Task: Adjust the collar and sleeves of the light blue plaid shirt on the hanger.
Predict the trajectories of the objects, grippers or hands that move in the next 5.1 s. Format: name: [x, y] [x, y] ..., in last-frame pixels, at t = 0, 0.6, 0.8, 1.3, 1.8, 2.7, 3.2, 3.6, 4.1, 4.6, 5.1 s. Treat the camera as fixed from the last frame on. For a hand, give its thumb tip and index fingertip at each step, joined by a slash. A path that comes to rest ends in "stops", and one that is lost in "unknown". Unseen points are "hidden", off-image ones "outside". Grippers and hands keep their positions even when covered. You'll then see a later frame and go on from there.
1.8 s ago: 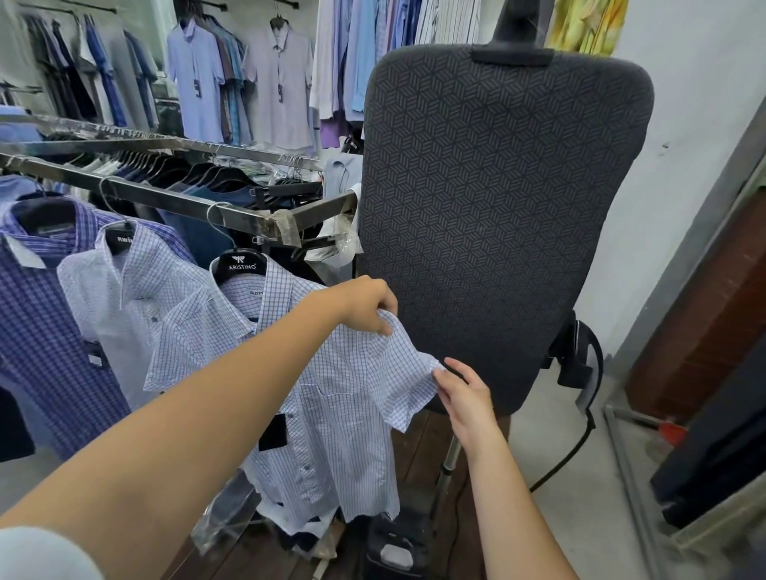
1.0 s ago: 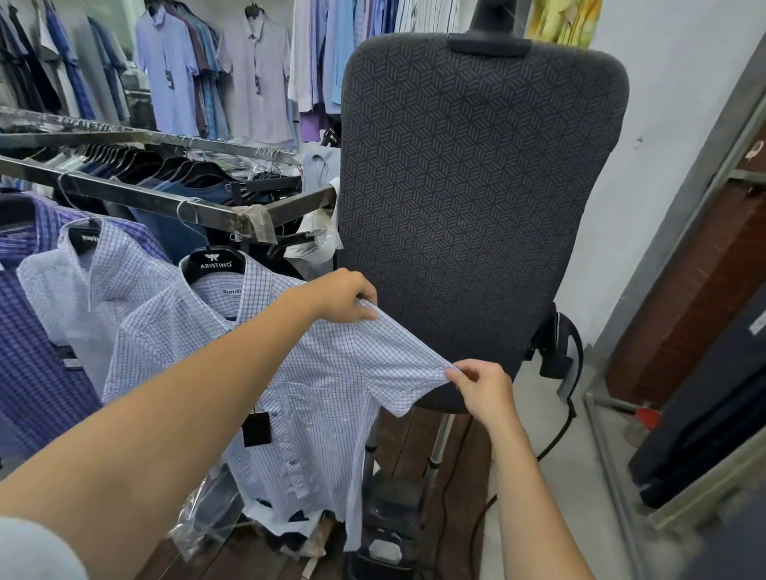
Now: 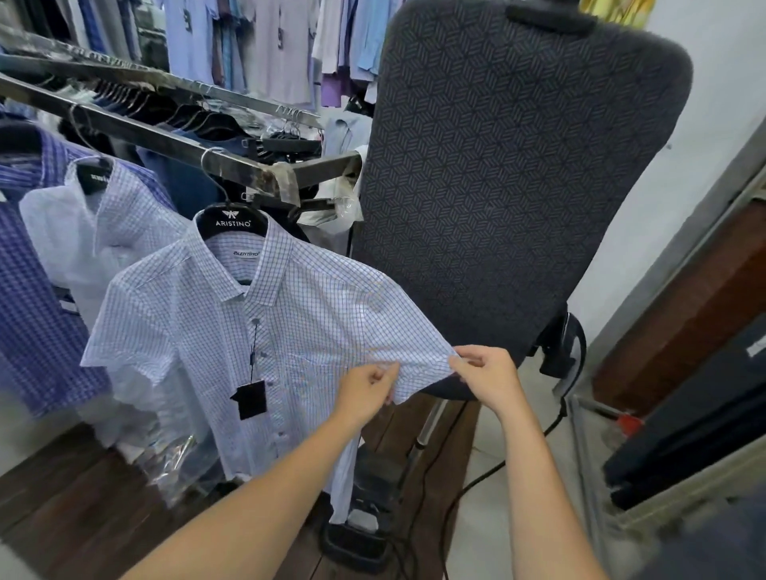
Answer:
light blue plaid shirt on Aristino hanger: [273, 359] [277, 357] [278, 356] [278, 364] [284, 363] [284, 365] [278, 361] [277, 363] [277, 358] [271, 357] [246, 360]
left hand: [396, 363]/[388, 395] [391, 399]/[388, 407] [396, 401]/[397, 400] [396, 408]/[398, 407] [400, 410]/[397, 414] [445, 322]/[451, 309] [393, 335]/[398, 319] [395, 316]/[396, 316] [396, 313]/[394, 310] [341, 263]/[336, 265] [187, 234]/[186, 207]
right hand: [450, 358]/[446, 351] [457, 367]/[459, 363] [458, 364]/[451, 362] [451, 367]/[454, 369] [460, 364]/[458, 362] [458, 379]/[459, 385] [443, 382]/[444, 389] [395, 319]/[392, 325] [444, 377]/[440, 385] [361, 293]/[362, 277] [287, 257]/[288, 246]

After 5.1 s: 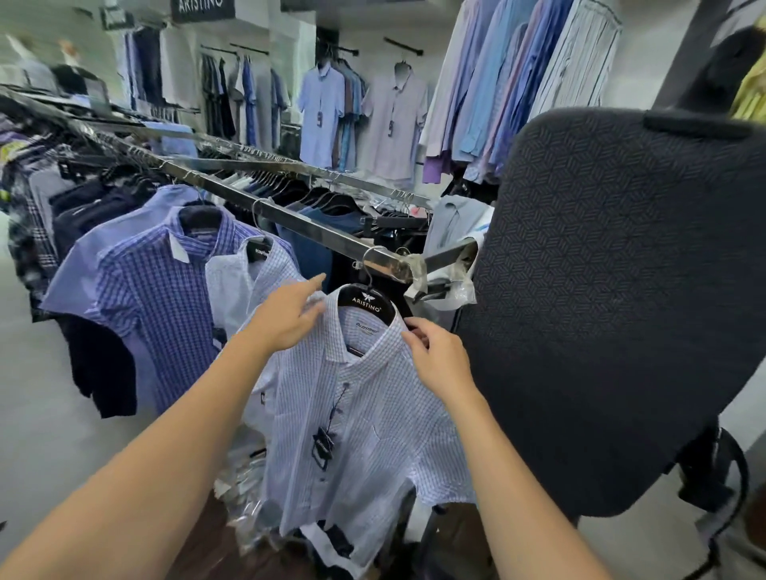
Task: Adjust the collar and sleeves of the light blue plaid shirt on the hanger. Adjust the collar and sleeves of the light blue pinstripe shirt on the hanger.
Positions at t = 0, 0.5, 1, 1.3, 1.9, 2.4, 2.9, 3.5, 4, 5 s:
light blue plaid shirt on Aristino hanger: [353, 425] [360, 414] [354, 422] [365, 423] [361, 412] [329, 407] [335, 369] stops
light blue fine-checked shirt on Kwin hanger: [245, 311] [245, 311] [245, 311] [245, 311] [245, 311] [245, 311] [245, 311] [235, 319] [234, 321] [225, 323]
left hand: [323, 304]/[323, 280] [318, 315]/[316, 326] [373, 251]/[379, 281] [366, 274]/[369, 293] [264, 380]/[253, 378] [186, 406]/[161, 416] [197, 307]/[201, 308] [226, 236]/[225, 239] [239, 250]/[234, 249] [243, 230]/[250, 241]
right hand: [405, 332]/[404, 320] [403, 311]/[400, 325] [407, 316]/[399, 328] [412, 314]/[404, 314] [285, 343]/[283, 323] [217, 347]/[224, 345] [225, 279]/[223, 287] [255, 246]/[251, 252] [257, 250]/[278, 242] [252, 240]/[260, 239]

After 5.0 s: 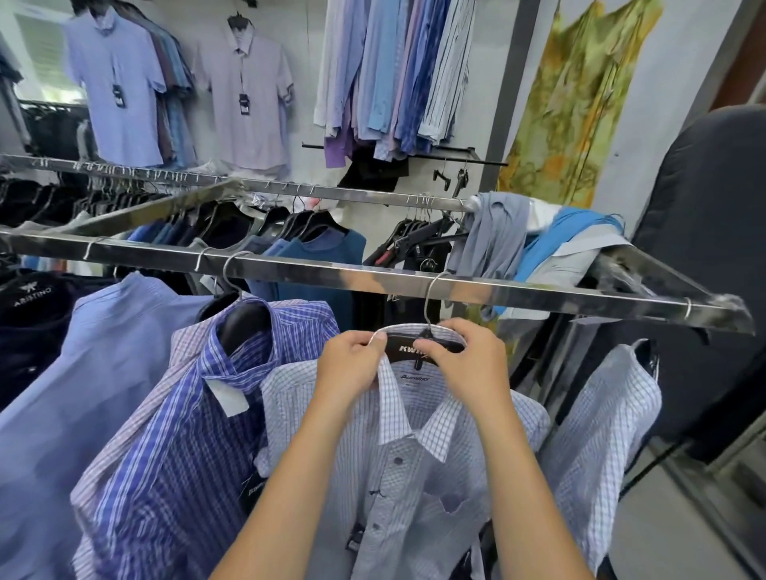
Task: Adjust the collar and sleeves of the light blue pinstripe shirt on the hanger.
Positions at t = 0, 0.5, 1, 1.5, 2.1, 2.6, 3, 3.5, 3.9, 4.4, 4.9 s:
light blue fine-checked shirt on Kwin hanger: [397, 472] [414, 468] [404, 467] [411, 473] [412, 465] stops
left hand: [386, 328]/[388, 339] [394, 339]/[396, 338] [391, 336]/[386, 326] [419, 409]/[428, 385] [425, 372]/[421, 373] [421, 365]/[405, 370] [371, 343]/[374, 333] [381, 326]/[384, 328] [399, 311]/[395, 333] [396, 310]/[391, 331] [394, 314]/[386, 338]
right hand: [415, 339]/[428, 334] [422, 339]/[436, 333] [422, 338]/[435, 334] [447, 368]/[472, 336] [444, 387]/[441, 388] [453, 379]/[458, 375] [472, 347]/[473, 337] [468, 330]/[467, 337] [456, 319]/[452, 322] [450, 325]/[444, 333] [452, 340]/[442, 352]

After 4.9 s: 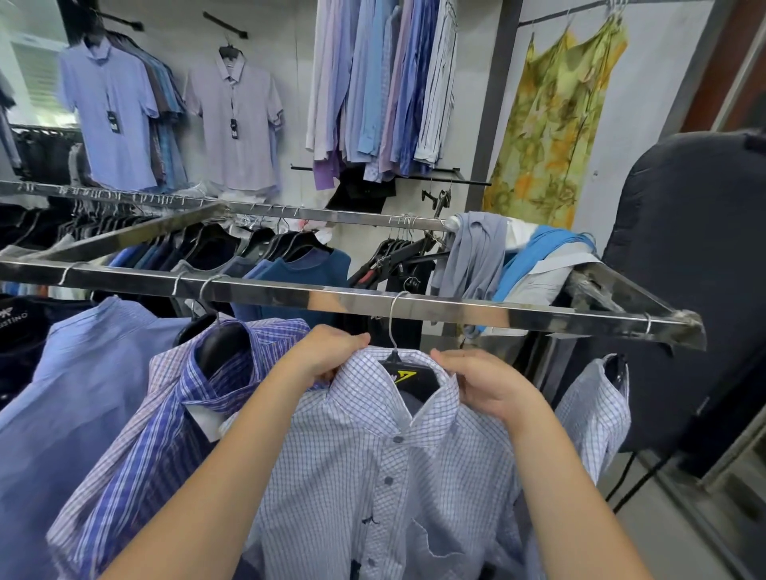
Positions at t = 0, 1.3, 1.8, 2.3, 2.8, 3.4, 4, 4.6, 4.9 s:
light blue fine-checked shirt on Kwin hanger: [389, 484] [372, 473] [374, 476] [373, 473] [371, 475] [380, 475] [380, 478] [370, 479] [374, 481]
left hand: [370, 333]/[363, 357] [431, 422]/[413, 411] [423, 415]/[413, 416] [438, 395]/[414, 407] [438, 389]/[419, 421] [380, 355]/[346, 360] [356, 350]/[355, 357] [331, 357]/[344, 360] [353, 369]/[328, 367]
right hand: [426, 357]/[418, 370] [426, 383]/[421, 375] [427, 353]/[427, 367] [428, 347]/[443, 384] [415, 375]/[425, 366] [434, 365]/[425, 352] [437, 368]/[419, 358] [431, 358]/[409, 346] [429, 366]/[413, 350]

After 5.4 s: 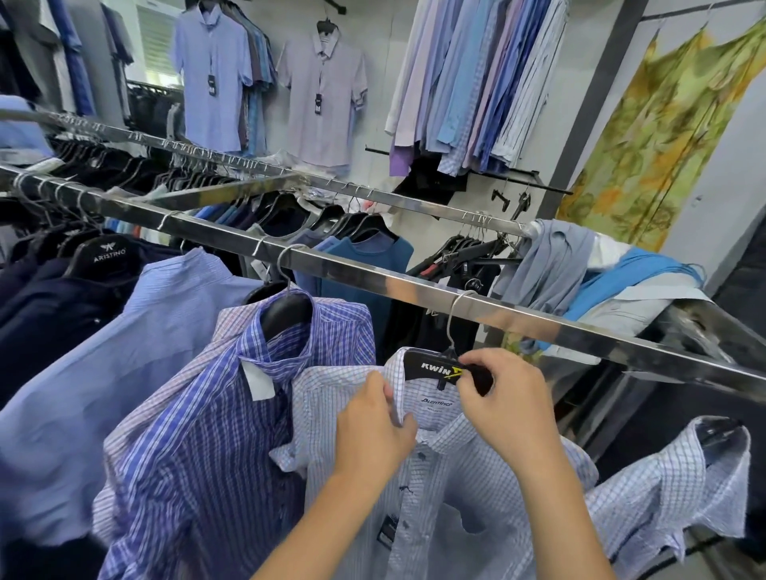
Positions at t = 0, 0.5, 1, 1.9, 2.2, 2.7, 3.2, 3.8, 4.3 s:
light blue fine-checked shirt on Kwin hanger: [416, 490] [415, 495] [405, 492] [398, 498] [399, 487] [403, 470] [422, 473] [422, 480] [418, 486]
left hand: [411, 414]/[391, 403] [402, 424]/[395, 436] [408, 381]/[424, 385] [427, 406]/[414, 378] [401, 371]/[416, 369] [419, 343]/[408, 332] [421, 326]/[411, 332] [452, 331]/[438, 332] [447, 342]/[435, 344]
right hand: [463, 376]/[455, 361] [400, 393]/[408, 418] [407, 414]/[412, 421] [422, 429]/[418, 419] [467, 391]/[488, 362] [471, 349]/[475, 341] [489, 349]/[485, 350] [476, 352]/[476, 351] [485, 353]/[480, 356]

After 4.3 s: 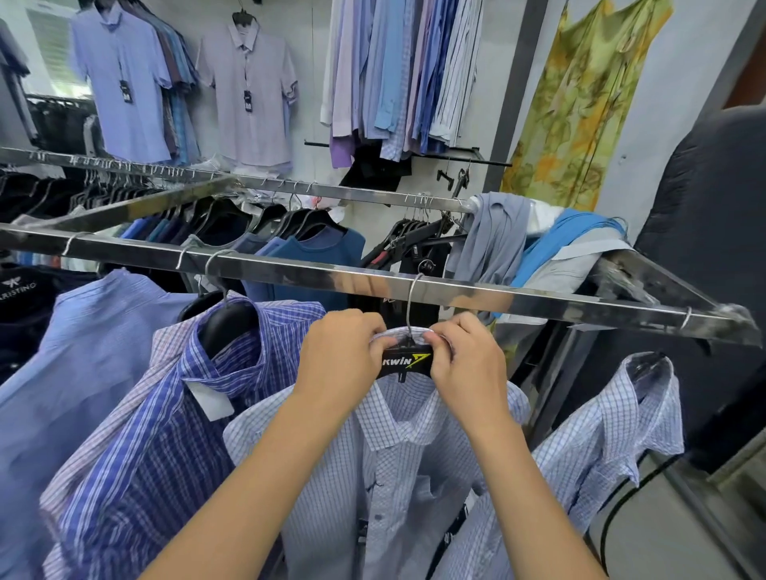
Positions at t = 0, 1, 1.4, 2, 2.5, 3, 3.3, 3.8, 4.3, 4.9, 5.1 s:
light blue fine-checked shirt on Kwin hanger: [383, 472] [383, 461] [387, 457] [381, 463] [375, 467] [372, 468] [377, 471] [379, 472] [376, 470] [379, 475] [380, 476]
left hand: [394, 327]/[384, 331] [388, 350]/[393, 345] [379, 316]/[383, 317] [376, 336]/[382, 331] [367, 349]/[376, 342] [351, 352]/[358, 334] [353, 354]/[360, 337] [374, 402]/[395, 383] [364, 418]/[355, 420] [389, 403]/[387, 404] [391, 407]/[390, 410]
right hand: [434, 331]/[430, 335] [426, 343]/[422, 331] [429, 322]/[426, 318] [431, 355]/[424, 328] [436, 361]/[427, 342] [441, 361]/[429, 350] [446, 366]/[432, 348] [423, 401]/[415, 379] [419, 391]/[416, 396] [401, 404]/[404, 409] [398, 407]/[400, 412]

